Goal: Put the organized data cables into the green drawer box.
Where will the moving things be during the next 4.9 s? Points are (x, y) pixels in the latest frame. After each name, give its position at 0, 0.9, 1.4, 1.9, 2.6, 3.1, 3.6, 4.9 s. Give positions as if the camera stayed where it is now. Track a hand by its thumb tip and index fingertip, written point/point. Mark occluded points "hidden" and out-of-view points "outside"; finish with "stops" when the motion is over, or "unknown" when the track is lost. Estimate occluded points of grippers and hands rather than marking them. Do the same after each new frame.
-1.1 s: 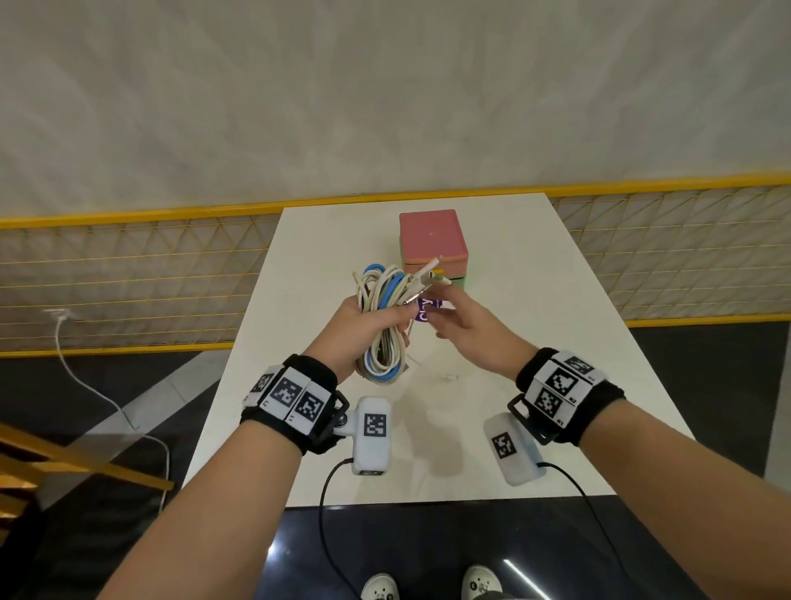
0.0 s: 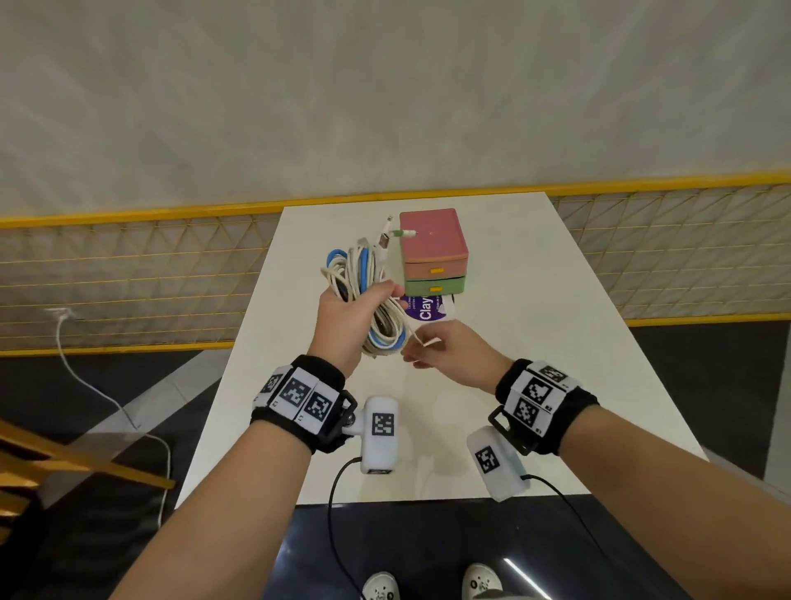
coiled bundle of white and blue data cables: (368, 297) (433, 304) (414, 262) (424, 262) (430, 287) (439, 285) (441, 286) (433, 292)
green plastic drawer with yellow handle: (435, 286) (435, 286) (435, 286) (448, 280) (443, 302) (438, 275) stops
left hand: (392, 287)/(398, 290) (453, 300)/(447, 298) (421, 273)/(410, 259) (426, 273)/(422, 249) (429, 296)/(424, 283) (437, 293)/(431, 291) (437, 301)/(425, 294) (441, 313)/(447, 288)
right hand: (414, 350)/(404, 347) (467, 320)/(472, 251) (480, 272)/(483, 253) (439, 291)/(449, 283) (467, 315)/(467, 286) (448, 313)/(451, 276) (451, 319)/(452, 281) (456, 311)/(448, 296)

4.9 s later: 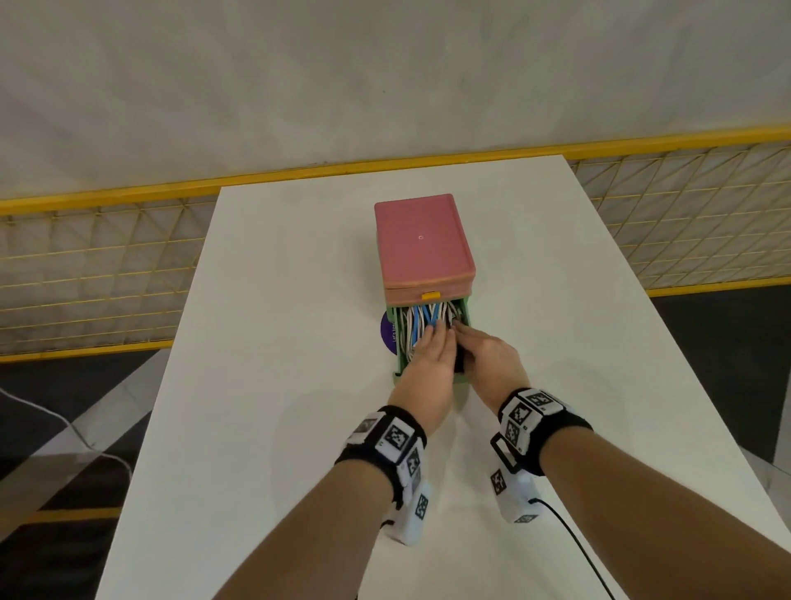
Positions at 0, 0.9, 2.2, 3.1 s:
green plastic drawer with yellow handle: (430, 339) (431, 340) (435, 315) (432, 304)
left hand: (438, 360)/(445, 321) (443, 359)/(458, 334) (393, 310)/(416, 263) (391, 313)/(419, 262)
right hand: (459, 351)/(446, 327) (464, 369)/(455, 333) (444, 332)/(426, 308) (423, 313)/(479, 253)

